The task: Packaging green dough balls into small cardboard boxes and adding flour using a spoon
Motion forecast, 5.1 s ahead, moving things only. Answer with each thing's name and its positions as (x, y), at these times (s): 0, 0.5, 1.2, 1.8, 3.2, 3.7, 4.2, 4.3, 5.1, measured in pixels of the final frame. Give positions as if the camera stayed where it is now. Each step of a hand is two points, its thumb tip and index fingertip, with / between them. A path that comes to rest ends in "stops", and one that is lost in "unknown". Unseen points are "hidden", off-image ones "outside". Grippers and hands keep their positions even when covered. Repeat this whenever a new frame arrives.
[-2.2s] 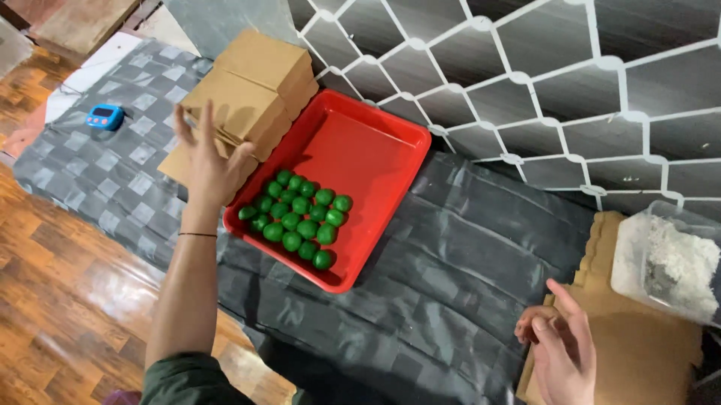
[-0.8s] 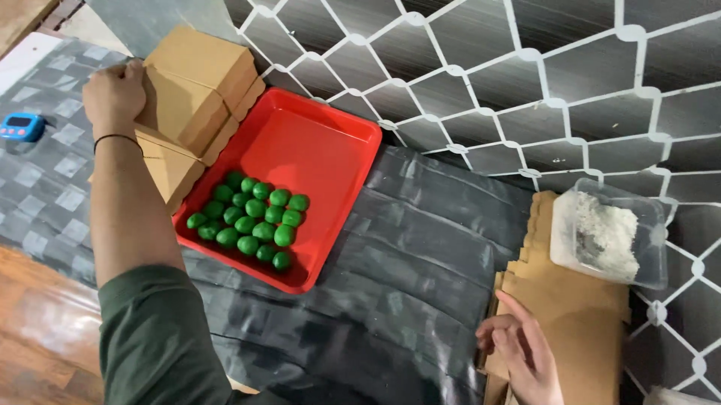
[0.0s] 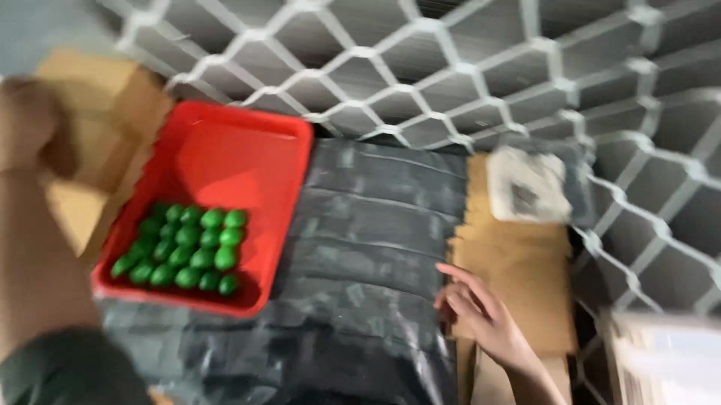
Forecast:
flat brown cardboard box blank: (516, 261) (516, 261) (516, 261) (523, 266) (542, 290) (636, 334) (667, 279) (658, 275) (639, 260)
right hand: (454, 299)/(442, 269) (574, 293)/(566, 275) (530, 339)/(537, 308) (534, 338)/(541, 316) (582, 356)/(555, 320) outside outside outside outside

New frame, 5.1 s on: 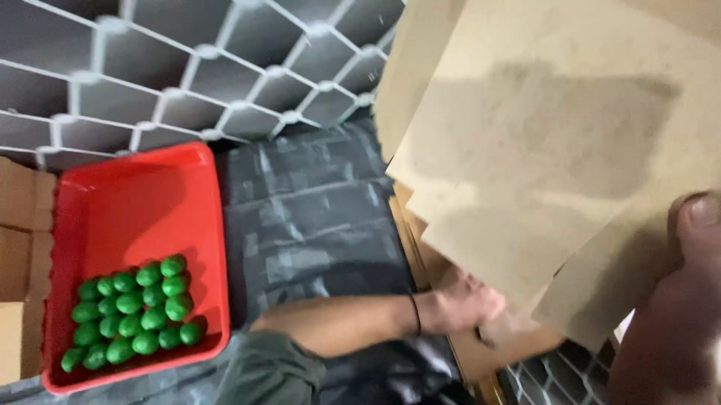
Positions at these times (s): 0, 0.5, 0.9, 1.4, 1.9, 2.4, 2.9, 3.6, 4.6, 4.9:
flat brown cardboard box blank: (541, 158) (368, 224) (310, 233) (297, 234) (307, 229) (314, 237) (332, 226) stops
left hand: (495, 307)/(488, 312) (341, 274)/(360, 268) (258, 216)/(239, 192) (260, 182)/(241, 148) (246, 155)/(253, 130) (256, 152)/(250, 146) (267, 147)/(270, 137) (281, 167)/(272, 152) (294, 185)/(283, 156) (302, 184)/(279, 154)
right hand: (677, 211)/(673, 237) (429, 261)/(434, 231) (375, 362)/(350, 373) (347, 312)/(327, 280) (352, 312)/(333, 289) (340, 224)/(314, 195) (325, 127)/(333, 125) (321, 165)/(304, 144) (321, 175)/(299, 148) (357, 168)/(335, 138)

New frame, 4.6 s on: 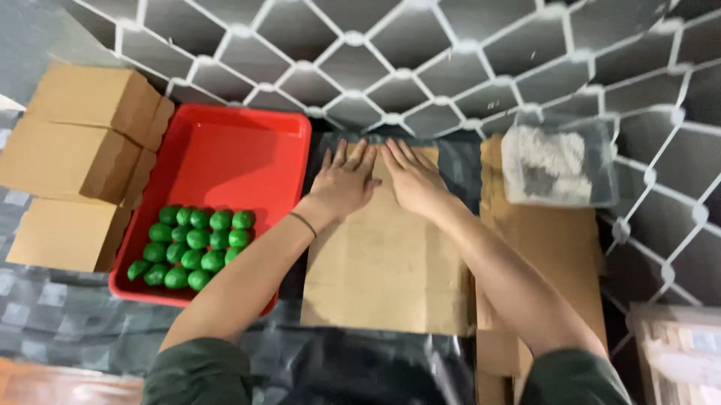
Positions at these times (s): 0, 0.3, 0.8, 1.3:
right hand: (399, 182)/(388, 149) (436, 187)/(425, 151) (444, 181)/(426, 154) (392, 182)/(387, 155)

